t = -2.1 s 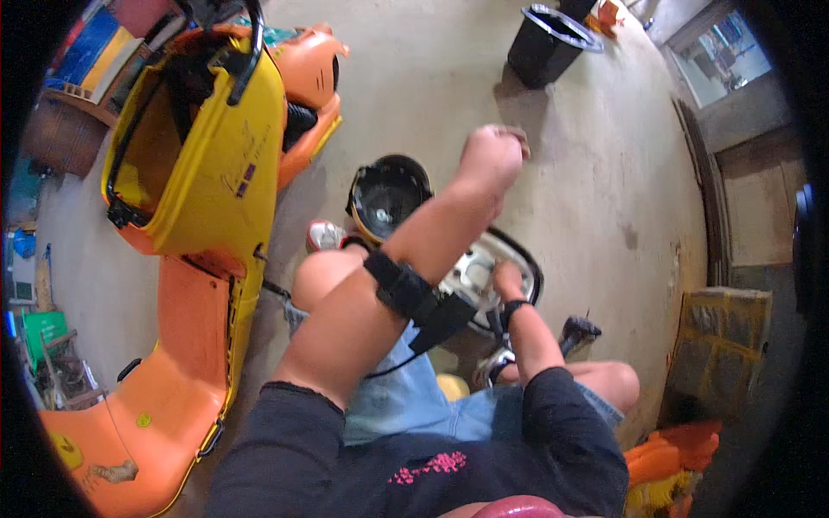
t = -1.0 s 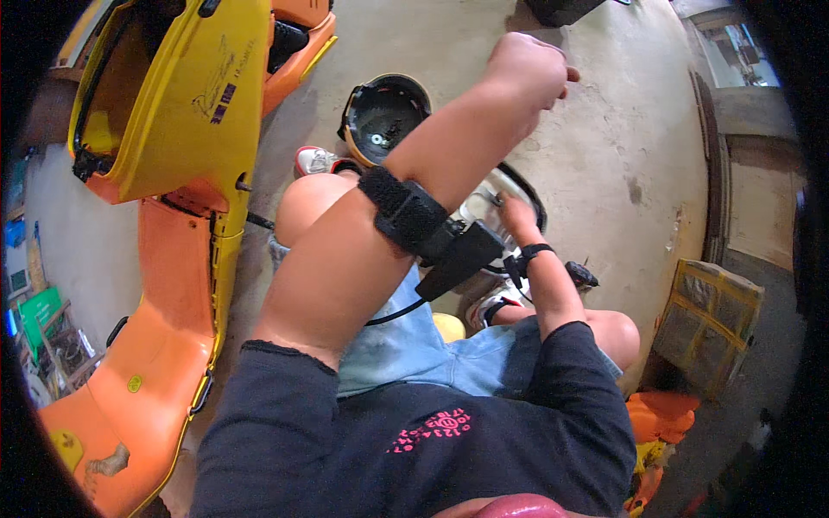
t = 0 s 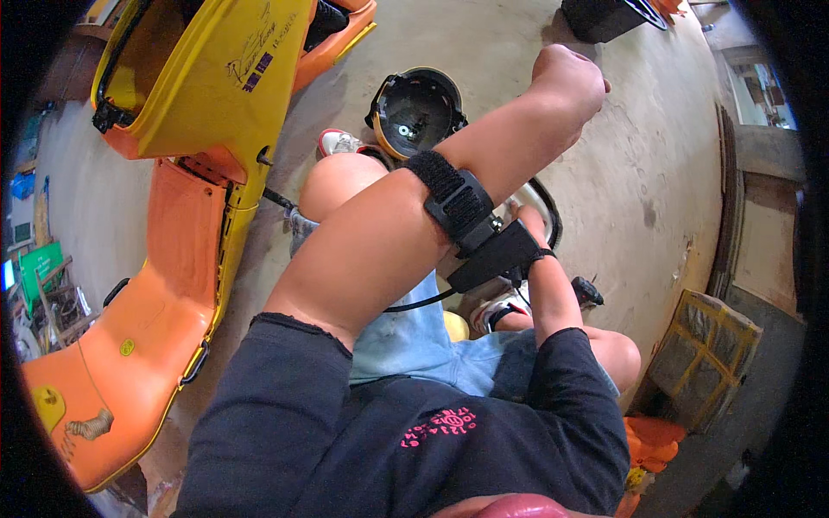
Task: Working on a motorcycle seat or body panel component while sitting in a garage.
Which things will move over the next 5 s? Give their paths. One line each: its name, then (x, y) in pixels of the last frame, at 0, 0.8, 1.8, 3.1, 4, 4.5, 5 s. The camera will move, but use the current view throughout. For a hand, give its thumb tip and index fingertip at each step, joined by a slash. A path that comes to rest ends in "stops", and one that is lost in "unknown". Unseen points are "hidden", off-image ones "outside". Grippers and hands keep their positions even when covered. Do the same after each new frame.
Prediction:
left hand: (581, 72)/(585, 69) (598, 88)/(601, 93) (629, 180)/(609, 197) (600, 102)/(592, 114) (611, 101)/(608, 120) stops
right hand: (513, 204)/(520, 214) (518, 203)/(525, 209) (606, 212)/(602, 193) (509, 228)/(510, 227) (489, 228)/(502, 218) (504, 218)/(506, 230) (498, 231)/(498, 230)

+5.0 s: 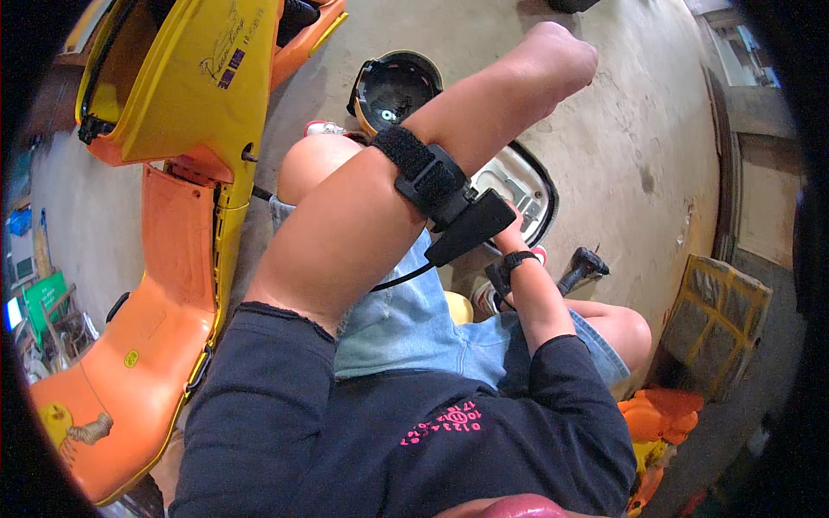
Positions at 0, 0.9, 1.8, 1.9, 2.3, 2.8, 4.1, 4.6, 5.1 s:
small metal nut: hidden hidden hidden hidden hidden hidden (590, 160) (540, 207) (538, 204)
left hand: (590, 58)/(586, 72) (597, 55)/(596, 72) (586, 53)/(581, 53) (589, 57)/(582, 57) (592, 48)/(590, 63) (615, 67)/(617, 83) (609, 139)/(584, 157) (594, 112)/(582, 126) (590, 114)/(578, 118)
right hand: (494, 207)/(494, 207) (494, 203)/(498, 206) (497, 208)/(501, 203) (496, 206)/(496, 202) (492, 208)/(501, 204) (538, 154)/(541, 168) (589, 165)/(586, 163) (541, 212)/(539, 212) (535, 209)/(537, 206)

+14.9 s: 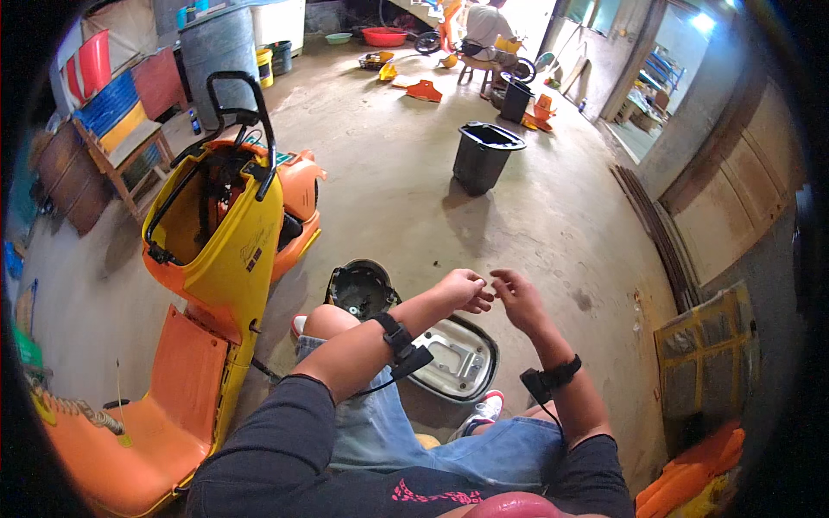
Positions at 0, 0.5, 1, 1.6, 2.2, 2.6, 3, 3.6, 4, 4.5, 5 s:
small metal nut: (487, 284) (485, 308) (482, 370) (476, 371) (476, 369) (476, 369) (475, 370) (474, 370) hidden hidden hidden
left hand: (483, 281)/(486, 284) (484, 306)/(493, 314) (465, 264)/(471, 267) (459, 277)/(470, 275) stops
right hand: (496, 284)/(496, 279) (490, 314)/(488, 312) (479, 374)/(481, 372) (472, 374)/(475, 374) (472, 373)/(477, 374) (473, 372)/(477, 373) (471, 371)/(478, 375) (473, 372)/(478, 378) stops

